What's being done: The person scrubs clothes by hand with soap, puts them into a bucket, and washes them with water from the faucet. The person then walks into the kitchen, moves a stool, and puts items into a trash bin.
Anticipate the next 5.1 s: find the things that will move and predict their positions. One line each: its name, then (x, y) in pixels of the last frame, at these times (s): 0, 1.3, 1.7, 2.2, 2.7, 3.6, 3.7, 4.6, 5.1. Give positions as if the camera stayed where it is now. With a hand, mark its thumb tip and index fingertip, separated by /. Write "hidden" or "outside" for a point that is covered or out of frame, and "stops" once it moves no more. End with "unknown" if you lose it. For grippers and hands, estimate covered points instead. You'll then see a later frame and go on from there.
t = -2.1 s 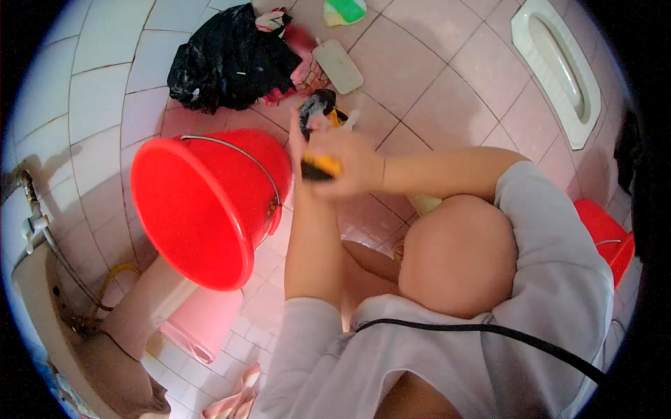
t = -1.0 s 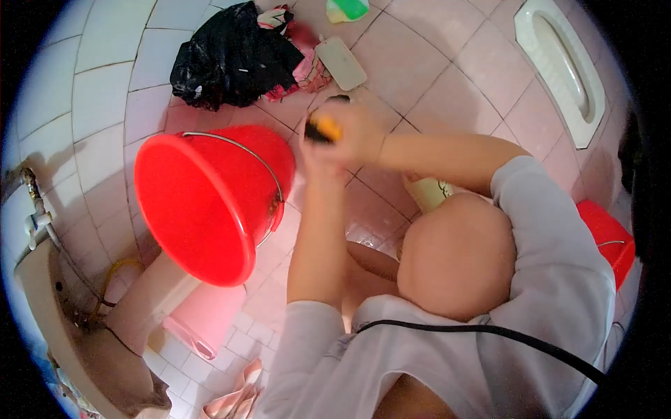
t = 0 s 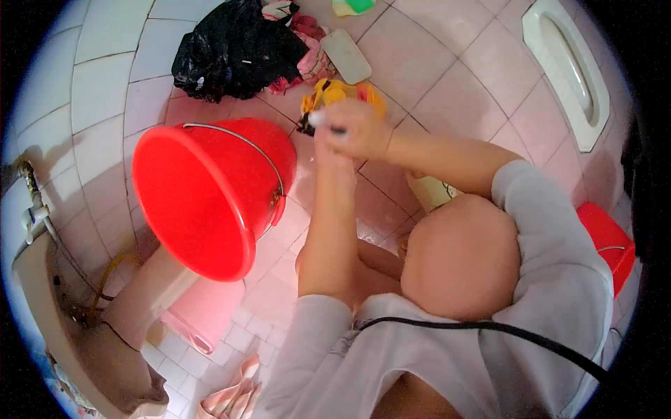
yellow and black patterned garment: (338, 103) (356, 115) (357, 126) (350, 125) (352, 124) (354, 124) (340, 118) (349, 111) (353, 125)
left hand: (334, 110)/(340, 103) (317, 112)/(345, 102) (310, 112)/(334, 103) (307, 113)/(334, 96) (309, 109)/(330, 99) (318, 106)/(338, 94) (295, 109)/(317, 95) (299, 120)/(322, 113) (315, 104)/(339, 93)
right hand: (325, 136)/(331, 128) (329, 130)/(337, 123) (326, 122)/(332, 118) (322, 93)/(326, 84) (318, 118)/(322, 111) (338, 93)/(333, 82) (332, 105)/(324, 86) (318, 163)/(327, 142) (327, 107)/(344, 95)

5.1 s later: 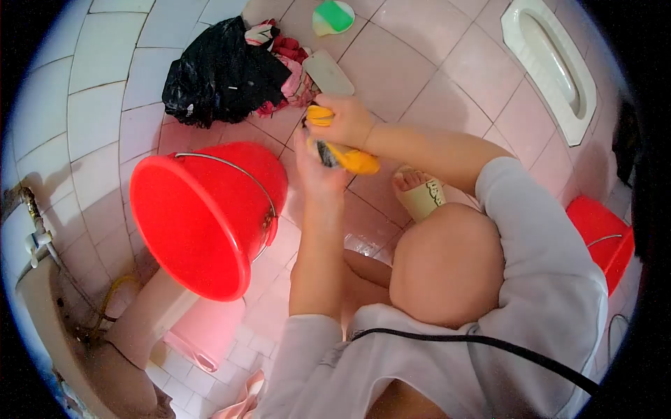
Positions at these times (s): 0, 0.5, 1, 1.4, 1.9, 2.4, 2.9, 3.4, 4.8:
yellow and black patterned garment: (335, 147) (333, 143) (341, 149) (337, 138) (333, 151) (337, 144) (345, 151) (349, 134) (343, 141)
left hand: (298, 128)/(321, 115) (289, 135)/(311, 117) (291, 123)/(310, 125) (299, 129)/(318, 117) (293, 136)/(314, 119) (325, 139)/(332, 131) (303, 145)/(320, 133) (305, 139)/(321, 127) (286, 147)/(302, 139)
right hand: (310, 131)/(325, 118) (326, 124)/(329, 105) (321, 231)/(319, 215) (304, 185)/(311, 171) (304, 142)/(311, 136) (330, 101)/(318, 109) (312, 207)/(310, 192) (303, 160)/(313, 154) (310, 158)/(317, 141)

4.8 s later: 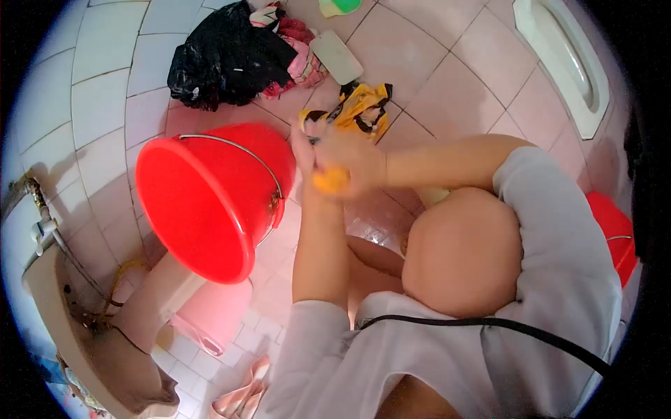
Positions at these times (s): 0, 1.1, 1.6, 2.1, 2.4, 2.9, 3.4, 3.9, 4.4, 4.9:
yellow and black patterned garment: (350, 120) (335, 124) (339, 133) (333, 123) (324, 127) (344, 123) (347, 136) (347, 132) (353, 137) (353, 143)
left hand: (292, 127)/(308, 119) (296, 129)/(319, 116) (304, 122)/(323, 118) (292, 125)/(313, 110) (298, 114)/(325, 100) (341, 131)/(344, 129) (314, 111)/(330, 98) (307, 121)/(326, 105) (306, 139)/(311, 122) (316, 119)/(334, 108)
right hand: (315, 137)/(323, 120) (336, 108)/(340, 89) (323, 212)/(327, 196) (311, 121)/(322, 113) (312, 157)/(322, 145) (311, 101)/(308, 95) (326, 113)/(328, 102) (329, 89)/(330, 81) (316, 170)/(314, 159) (318, 116)/(326, 115)

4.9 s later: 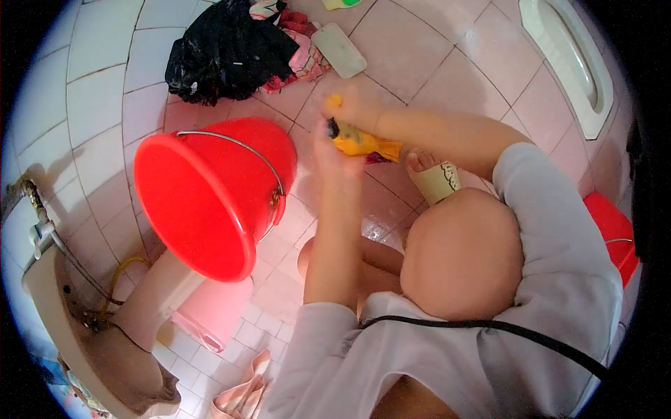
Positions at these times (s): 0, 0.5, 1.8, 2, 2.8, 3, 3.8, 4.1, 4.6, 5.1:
yellow and black patterned garment: (356, 139) (348, 129) (340, 136) (348, 128) (340, 117) (332, 128) (332, 128) (334, 117) (328, 109) (346, 118)
left hand: (318, 114)/(337, 103) (306, 114)/(330, 100) (307, 110)/(324, 106) (302, 110)/(310, 101) (310, 106)/(333, 95) (294, 118)/(318, 115) (305, 111)/(331, 106) (295, 122)/(313, 106) (314, 103)/(336, 98) (312, 109)/(332, 97)
right hand: (321, 112)/(329, 111) (334, 91)/(334, 84) (315, 110)/(320, 111) (329, 89)/(329, 74) (319, 126)/(331, 107) (318, 173)/(321, 147) (320, 150)/(321, 123) (335, 111)/(331, 92) (321, 115)/(332, 115) (325, 108)/(334, 102)

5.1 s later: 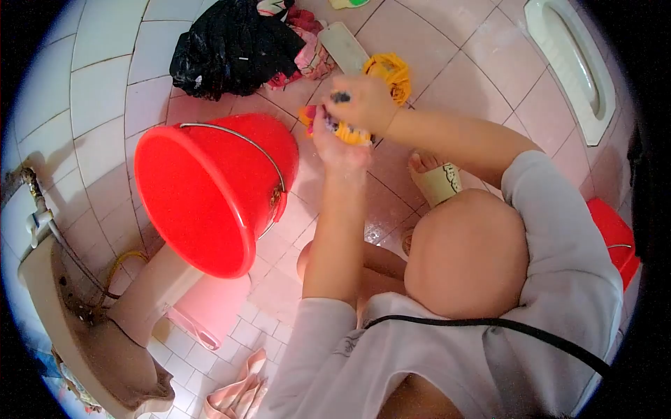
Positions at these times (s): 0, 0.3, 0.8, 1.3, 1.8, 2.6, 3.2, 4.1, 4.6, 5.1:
yellow and black patterned garment: (351, 115) (347, 127) (348, 120) (366, 115) (374, 122) (357, 101) (148, 88) (179, 195) stops
black garment: (236, 47) (236, 47) (236, 47) (236, 47) (236, 47) (236, 47) (236, 47) (236, 47) (226, 50) (87, 80)
left hand: (317, 105)/(337, 94) (316, 106)/(334, 97) (307, 100)/(312, 95) (316, 109)/(334, 97) (381, 138)/(360, 122) (366, 119)/(329, 103) (197, 260)/(175, 272) (222, 262)/(211, 262) (224, 266)/(209, 267) (221, 263)/(206, 266)
right hand: (331, 104)/(339, 99) (335, 98)/(341, 89) (342, 153)/(344, 138) (337, 143)/(346, 135) (373, 142)/(369, 120) (341, 115)/(339, 100) (119, 108)/(120, 91) (119, 173)/(117, 172) (236, 56)/(225, 50) (48, 99)/(48, 102)

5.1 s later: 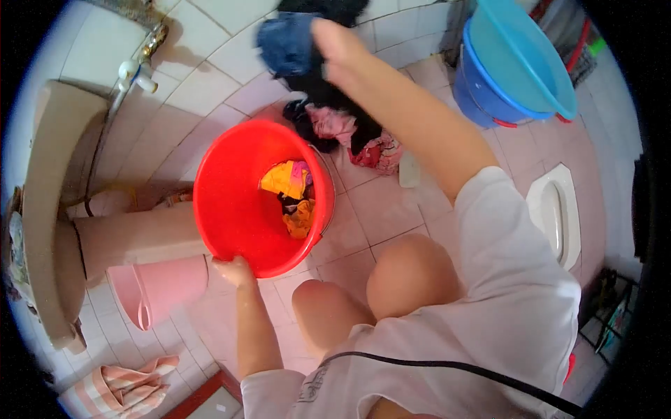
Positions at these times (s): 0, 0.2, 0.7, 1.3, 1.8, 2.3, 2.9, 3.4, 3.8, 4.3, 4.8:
black garment: (325, 63) (226, 76) (275, 198) (300, 191) stops
blue jeans: (288, 44) (172, 75) (281, 125) (294, 123) (279, 88) (205, 201) (261, 184) (276, 191) stops
pink and red patterned clothes: (359, 138) (359, 138) (359, 138) (359, 138) (359, 138) (359, 138) (359, 138) (359, 138) (369, 131) (369, 131) (277, 120)
left hand: (235, 258)/(217, 252) (234, 257)/(217, 251) (230, 251)/(214, 250) (233, 258)/(217, 253) (234, 258)/(218, 253) (237, 244)/(224, 242) (233, 256)/(217, 252) stops
right hand: (289, 28)/(284, 28) (170, 57)/(162, 61) (232, 239)/(237, 227) (323, 137)/(319, 122) (292, 64)/(284, 59) (190, 255)/(188, 247) (243, 115)/(249, 112) (236, 224)/(233, 223) (361, 151)/(362, 108) (374, 123)/(378, 104) (263, 121)/(278, 51)

